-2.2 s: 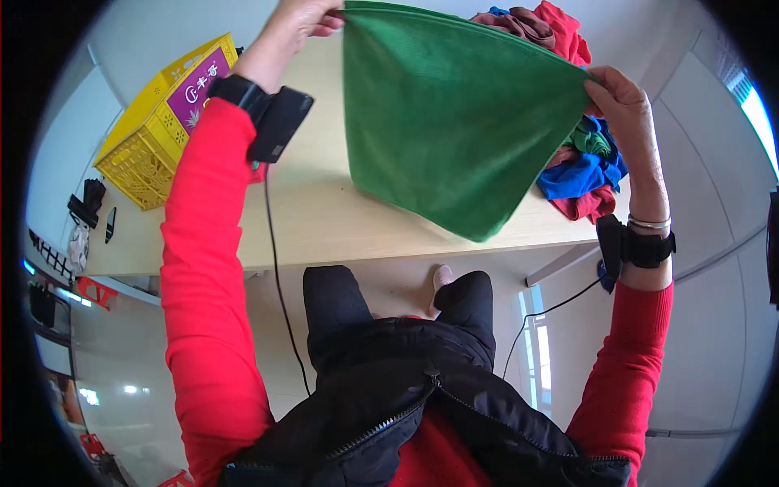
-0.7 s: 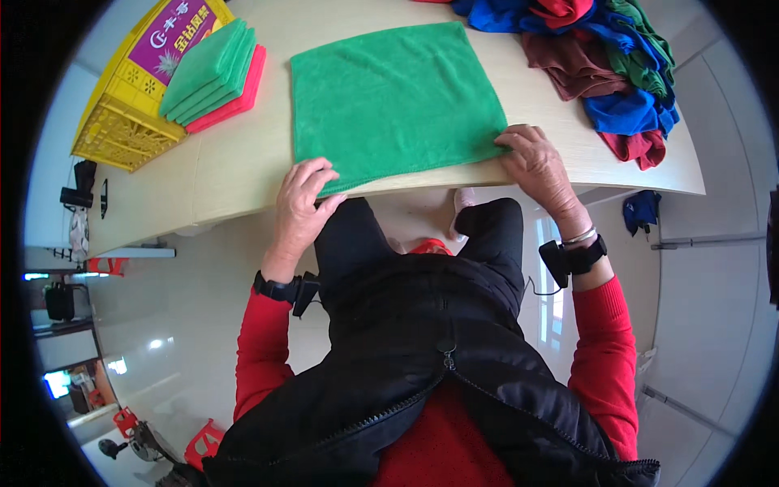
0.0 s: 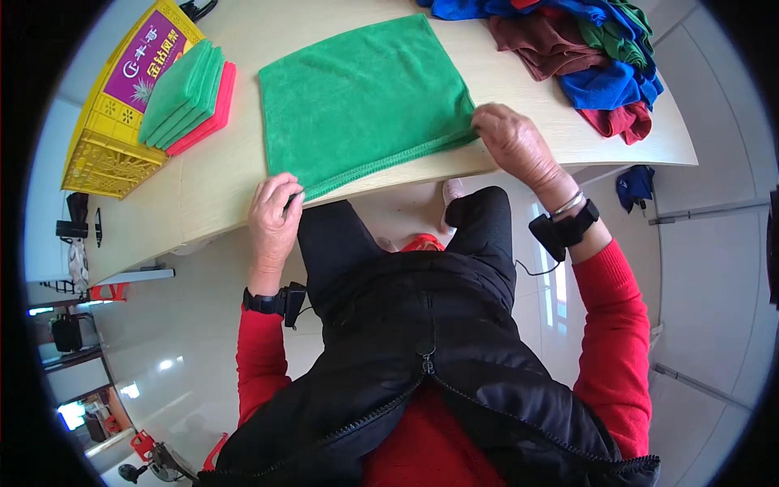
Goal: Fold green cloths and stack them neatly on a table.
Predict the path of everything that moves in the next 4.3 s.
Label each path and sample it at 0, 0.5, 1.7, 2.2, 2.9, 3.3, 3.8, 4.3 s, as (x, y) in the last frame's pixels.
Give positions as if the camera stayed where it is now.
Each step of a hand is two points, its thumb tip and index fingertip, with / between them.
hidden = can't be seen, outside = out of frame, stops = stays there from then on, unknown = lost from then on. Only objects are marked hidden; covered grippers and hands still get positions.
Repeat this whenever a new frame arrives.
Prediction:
green cloth: (365, 107) (360, 107) (343, 121) (346, 126) (345, 127) (344, 124) (351, 113) (354, 113)
left hand: (298, 196)/(297, 189) (298, 205)/(293, 193) (420, 142)/(418, 123) (434, 145)/(432, 136) (430, 148)/(429, 136) (333, 198)/(324, 191) (271, 209)/(260, 204) (286, 205)/(280, 201)
right hand: (482, 129)/(476, 118) (482, 135)/(473, 122) (453, 127)/(441, 110) (453, 131)/(439, 115) (451, 141)/(446, 125) (461, 111)/(456, 104) (490, 79)/(480, 76) (498, 78)/(491, 79)

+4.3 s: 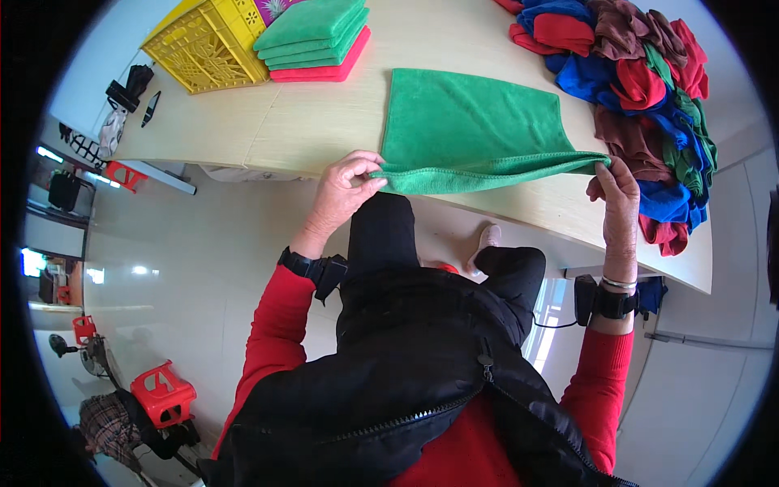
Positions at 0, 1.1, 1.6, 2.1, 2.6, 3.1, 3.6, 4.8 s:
green cloth: (475, 134) (503, 65) (521, 78) (491, 103) (484, 136) (479, 144) stops
left hand: (380, 181)/(376, 174) outside outside (370, 127)/(374, 118) (359, 177)/(368, 168) (422, 137)/(424, 122) (437, 134)/(433, 101) (487, 104)/(485, 77)
right hand: (599, 164)/(593, 162) (691, 110)/(682, 99) (664, 62)/(662, 69) (580, 179)/(578, 168) (569, 231)/(567, 219) (555, 161)/(555, 145) (514, 150)/(534, 123) (488, 102)/(500, 82)

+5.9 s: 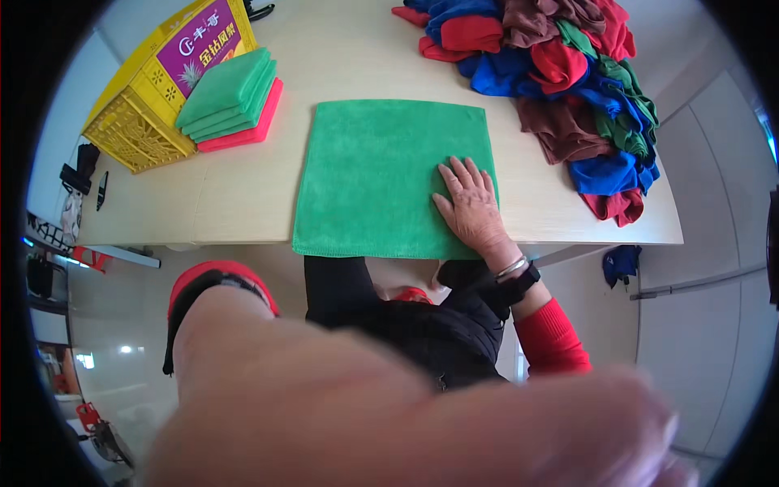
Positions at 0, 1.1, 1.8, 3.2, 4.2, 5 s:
left hand: (382, 304)/(394, 283) (288, 375)/(301, 358) (372, 216)/(372, 181) (293, 243)/(307, 223) (320, 138)/(317, 142) (308, 185)/(293, 159)

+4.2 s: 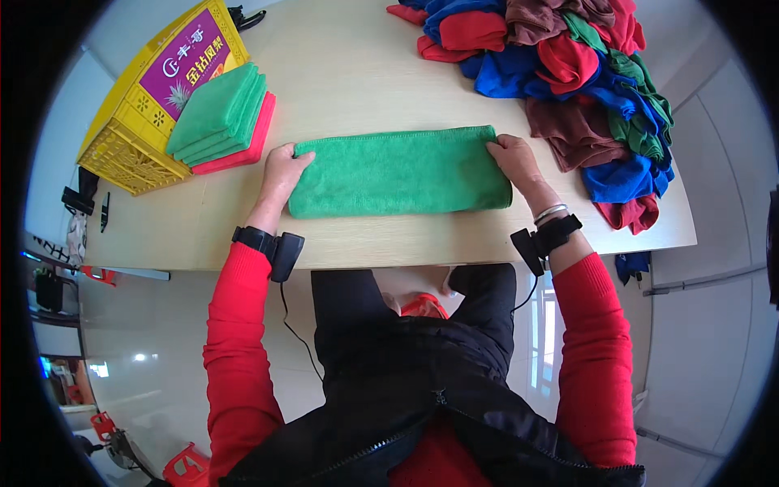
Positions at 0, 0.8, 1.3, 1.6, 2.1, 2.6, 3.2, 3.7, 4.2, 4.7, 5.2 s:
green cloth: (400, 172) (395, 186) stops
left hand: (314, 154)/(312, 157) (304, 206)/(286, 180) (313, 206)/(299, 183) (386, 230)/(388, 199) (380, 256)/(387, 217) (362, 243)/(351, 202) (371, 216)/(359, 183) (348, 209)/(338, 177) (349, 195)/(337, 164) (348, 192)/(335, 160) (369, 195)/(355, 162)
right hand: (483, 143)/(489, 154) (492, 183)/(502, 169) (480, 191)/(482, 166) (412, 231)/(406, 199) (430, 265)/(424, 221) (439, 234)/(446, 193) (433, 209)/(445, 174) (472, 187)/(487, 153) (441, 180)/(457, 146) unknown

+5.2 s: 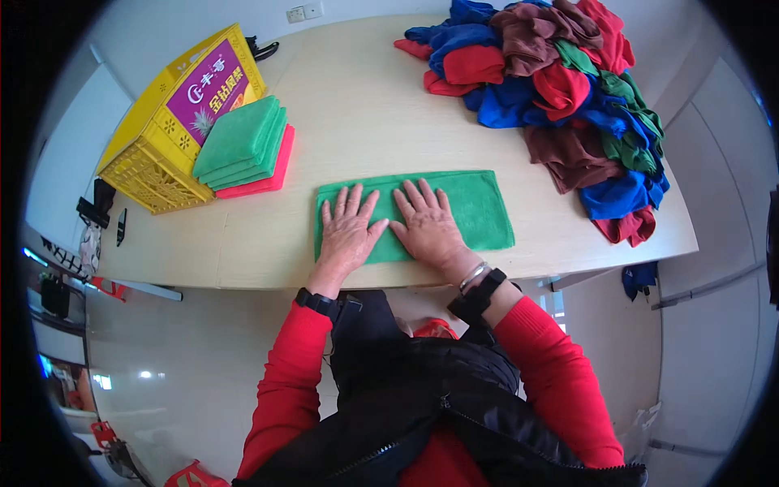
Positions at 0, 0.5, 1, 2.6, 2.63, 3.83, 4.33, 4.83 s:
green cloth: (413, 215) (413, 215) (413, 215) (413, 215) (413, 215) (388, 224) (425, 215) (420, 218)
left hand: (385, 222)/(371, 191) (369, 217)/(353, 190) (381, 228)/(367, 197) (371, 222)/(360, 194) (363, 222)/(349, 194) (342, 166)/(346, 164) (463, 199)/(447, 200) (436, 199)/(422, 202)
right hand: (394, 223)/(401, 189) (398, 223)/(404, 190) (398, 224)/(403, 191) (415, 214)/(420, 185) (415, 214)/(420, 185) (383, 234)/(388, 207) (392, 306)/(394, 281) (397, 300)/(391, 267)

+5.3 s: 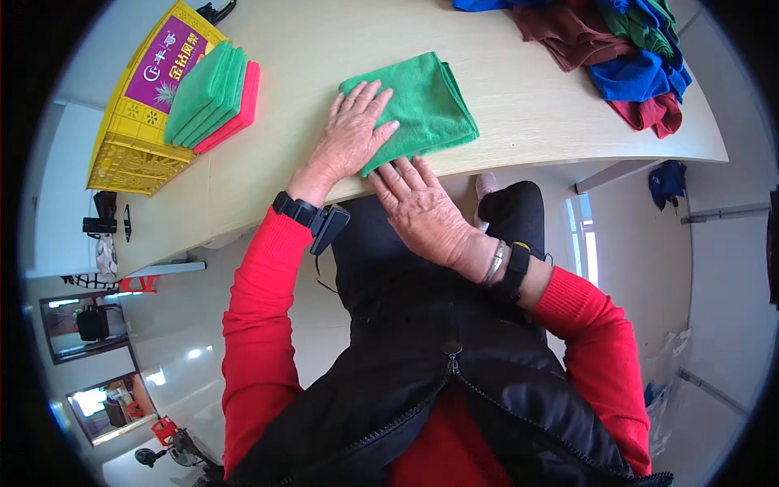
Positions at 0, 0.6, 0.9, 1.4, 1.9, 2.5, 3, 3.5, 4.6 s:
left hand: (392, 125)/(386, 90) (401, 138)/(384, 96) (395, 132)/(375, 94) (386, 99)/(369, 76) (370, 146)/(348, 136) (413, 121)/(384, 90) (392, 111)/(358, 92) (417, 110)/(393, 81) (382, 140)/(360, 114)
right hand: (391, 206)/(376, 167) (398, 101)/(407, 68) (408, 93)/(416, 61) (404, 94)/(406, 66) (418, 99)/(422, 92) (406, 116)/(424, 75) (409, 110)/(434, 70) (407, 107)/(415, 72) (413, 123)/(417, 86)

